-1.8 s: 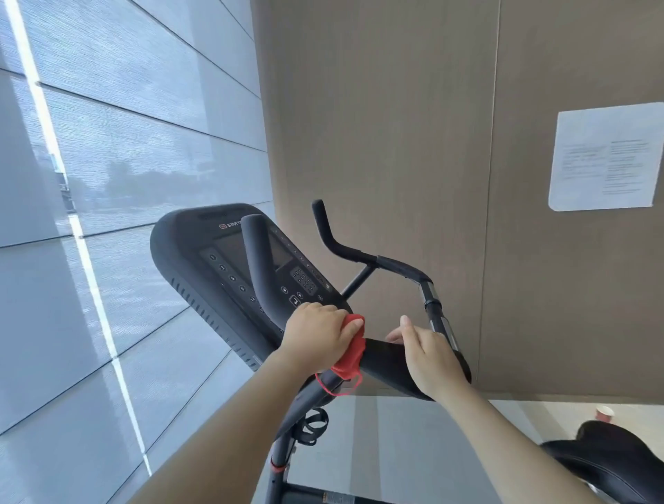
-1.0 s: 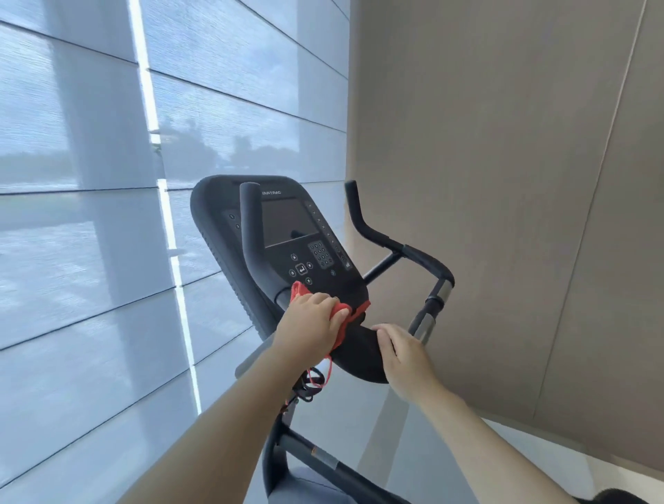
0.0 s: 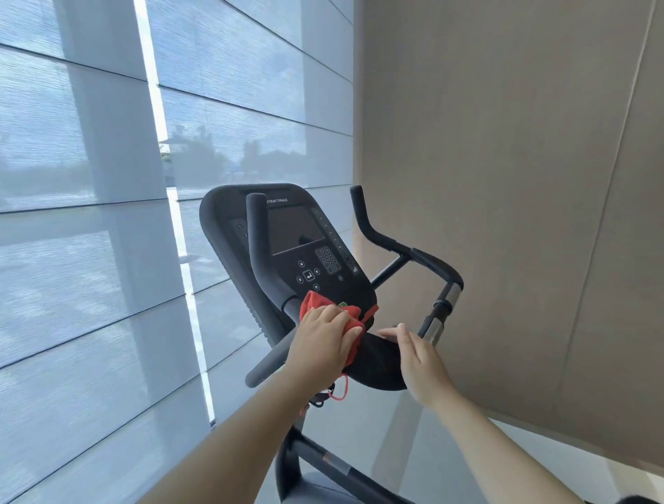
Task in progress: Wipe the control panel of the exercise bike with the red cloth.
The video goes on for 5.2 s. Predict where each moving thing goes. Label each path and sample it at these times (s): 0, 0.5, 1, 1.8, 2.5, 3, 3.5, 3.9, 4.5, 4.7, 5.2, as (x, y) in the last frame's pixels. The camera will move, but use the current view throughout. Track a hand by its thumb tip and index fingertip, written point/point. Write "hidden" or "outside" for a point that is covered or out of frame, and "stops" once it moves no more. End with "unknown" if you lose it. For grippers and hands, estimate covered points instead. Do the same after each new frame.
red cloth: (332, 317) (350, 337) (341, 324) (371, 353) (374, 354) (383, 349) (389, 352) (392, 349) (375, 345) (384, 349) (402, 356)
left hand: (357, 322)/(357, 320) (360, 307)/(347, 321) (362, 311)/(357, 320) (377, 314)/(370, 331) (376, 311)/(369, 336) (389, 311)/(379, 342) (390, 311)/(380, 340) (398, 317)/(391, 344) (396, 321)/(385, 340) (407, 328)/(392, 337) (398, 317)/(397, 349)
right hand: (398, 326)/(374, 333) (399, 326)/(392, 353) (408, 323)/(400, 354) (416, 319)/(409, 346) (423, 322)/(411, 344) (424, 322)/(413, 345) (421, 318)/(420, 342) (420, 322)/(424, 340) (436, 316)/(433, 334) (439, 312)/(436, 328) (438, 312)/(428, 330)

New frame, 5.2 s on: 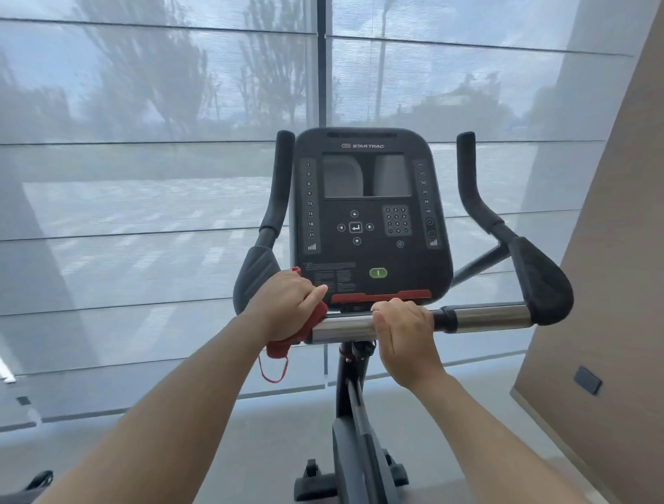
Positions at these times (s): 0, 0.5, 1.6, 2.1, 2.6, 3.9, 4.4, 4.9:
red cloth: (299, 320) (294, 311) (261, 282) (269, 289) (361, 322) (384, 330) (421, 321) (352, 328)
left hand: (322, 283)/(306, 313) (306, 314)/(321, 305) (266, 288)/(276, 276) (276, 297)/(291, 285) (384, 318)/(389, 299) (401, 332)/(388, 293) (436, 332)/(424, 298) (360, 344)/(358, 297)
right hand: (383, 307)/(378, 325) (380, 308)/(375, 325) (376, 310)/(375, 328) (382, 309)/(373, 323) (423, 303)/(412, 317) (458, 306)/(443, 313) (463, 309)/(441, 309) (461, 305)/(444, 317)

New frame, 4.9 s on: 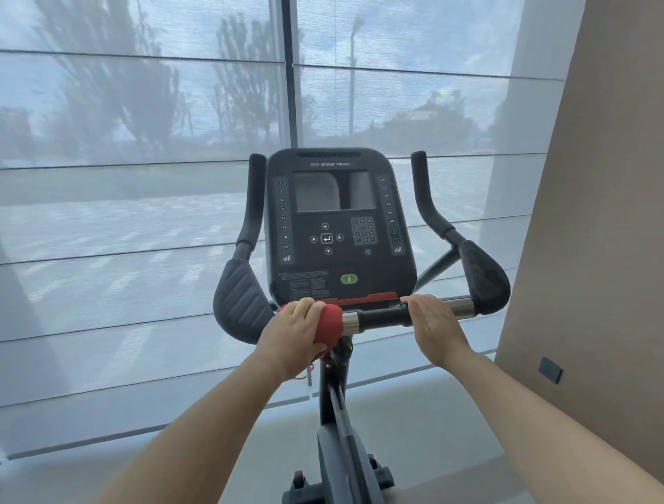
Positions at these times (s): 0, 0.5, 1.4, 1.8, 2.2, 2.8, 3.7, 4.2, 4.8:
red cloth: (323, 326) (329, 333) (397, 324) (346, 330) (322, 337) (380, 322) (406, 326) (408, 326) (411, 322)
left hand: (330, 340)/(327, 299) (353, 311)/(330, 312) (418, 301)/(395, 305) (365, 314)/(347, 308) (338, 312)/(320, 312) (396, 305)/(374, 310) (420, 308)/(396, 299) (418, 289)/(398, 307) (417, 289)/(401, 306)
right hand: (414, 299)/(402, 312) (413, 301)/(402, 308) (442, 300)/(430, 296) (413, 300)/(403, 311) (401, 309)/(393, 301) (425, 303)/(419, 301) (452, 302)/(429, 298) (447, 298)/(431, 301) (445, 301)/(430, 301)

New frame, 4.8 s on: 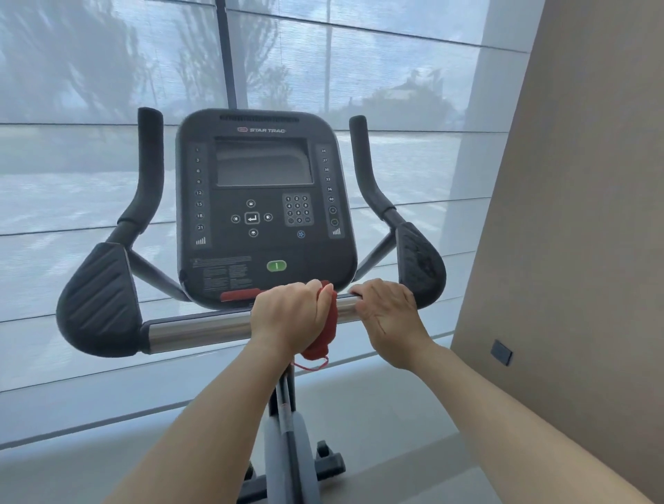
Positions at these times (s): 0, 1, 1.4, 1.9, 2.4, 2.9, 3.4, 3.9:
red cloth: (320, 322) (368, 310) (356, 314) (377, 311) (377, 313) (359, 309) (376, 308) (386, 306)
left hand: (327, 282)/(312, 302) (369, 281)/(357, 297) (364, 268)/(346, 297) (383, 280)/(367, 290) (390, 299)/(368, 285) (366, 286)/(346, 288) (384, 288)/(361, 292) (391, 284)/(368, 297)
right hand: (359, 297)/(348, 295) (409, 269)/(400, 285) (409, 266)/(401, 281) (415, 263)/(399, 279) (421, 242)/(394, 243) (427, 254)/(399, 240) (420, 255)/(402, 241) (422, 278)/(413, 254)

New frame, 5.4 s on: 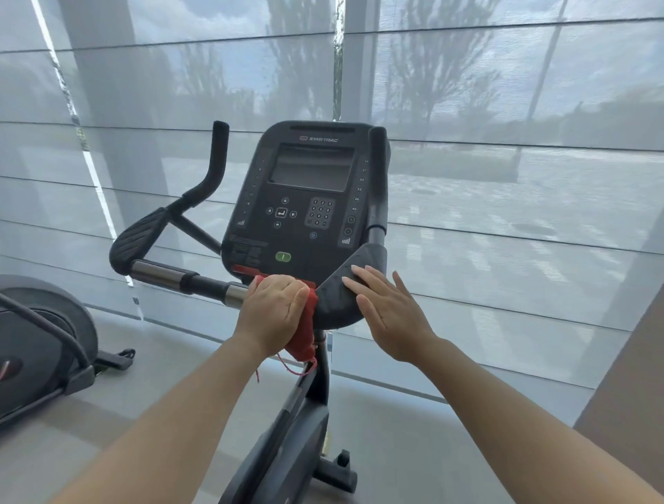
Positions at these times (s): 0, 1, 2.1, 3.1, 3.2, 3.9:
red cloth: (298, 317) (336, 289) (331, 300) (329, 312) (330, 312) (334, 306)
left hand: (300, 284)/(302, 298) (338, 248)/(324, 263) (334, 266)/(316, 264) (340, 320)/(331, 283) (341, 316)/(332, 277) (339, 295)/(333, 274)
right hand: (361, 292)/(343, 275) (380, 233)/(359, 233) (377, 241)/(348, 241) (377, 241)/(354, 240) (378, 240)/(355, 239) (372, 248)/(355, 247)

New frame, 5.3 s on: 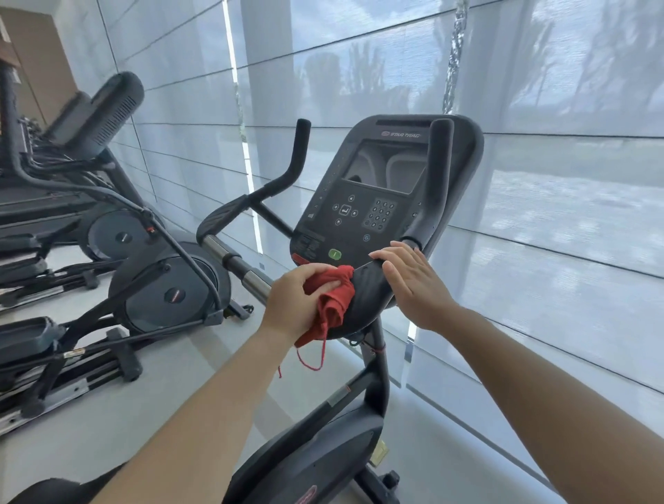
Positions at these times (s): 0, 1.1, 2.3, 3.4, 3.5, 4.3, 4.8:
red cloth: (328, 301) (367, 276) (386, 271) (383, 277) (380, 281) (359, 306) (400, 277)
left hand: (341, 282)/(342, 272) (372, 249)/(374, 246) (383, 242)/(380, 245) (383, 255)/(379, 248) (378, 261)/(377, 251) (352, 289)/(342, 283) (397, 246)/(387, 240)
right hand: (389, 261)/(370, 257) (417, 225)/(398, 219) (417, 227)/(403, 243) (418, 223)/(396, 233) (417, 224)/(395, 230) (456, 258)/(432, 257) (467, 227)/(442, 224)

